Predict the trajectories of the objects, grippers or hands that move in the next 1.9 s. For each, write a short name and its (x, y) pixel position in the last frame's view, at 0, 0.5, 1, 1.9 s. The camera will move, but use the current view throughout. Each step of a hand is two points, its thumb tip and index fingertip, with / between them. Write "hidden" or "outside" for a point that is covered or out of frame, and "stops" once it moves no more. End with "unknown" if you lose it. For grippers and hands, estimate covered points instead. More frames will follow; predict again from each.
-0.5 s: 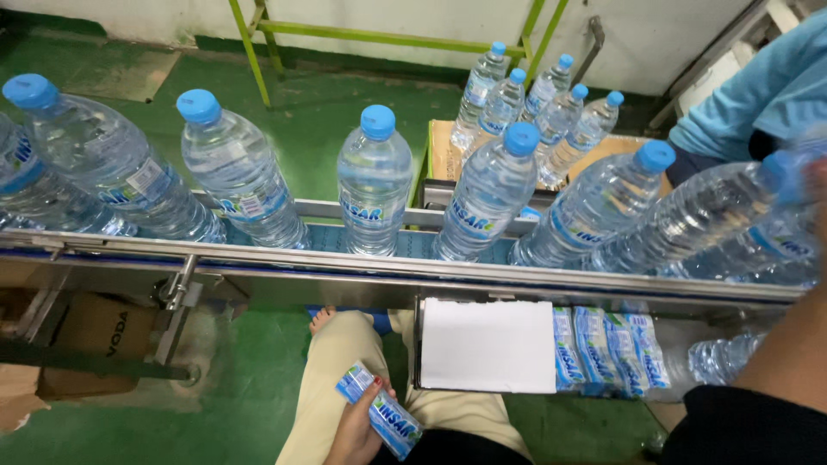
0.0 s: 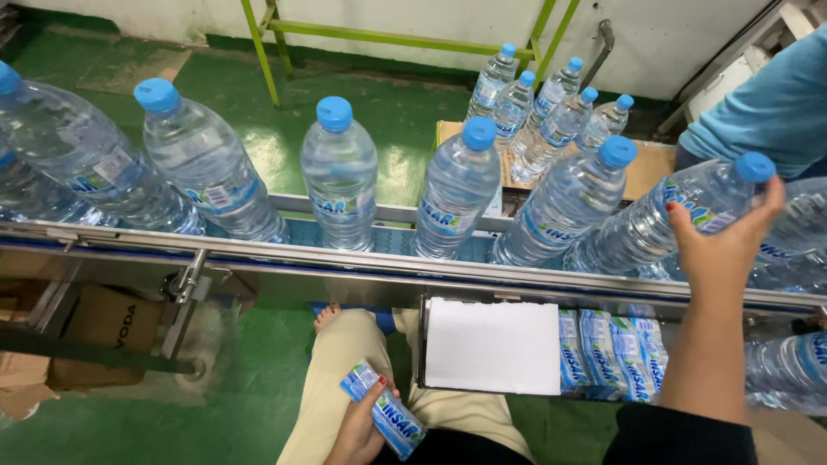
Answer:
large water bottle with blue cap: (669, 218) (633, 213) (602, 210) (602, 210)
right hand: (678, 205)/(774, 175) (619, 220)/(722, 188) (603, 238)/(693, 189) (450, 376)/(442, 376)

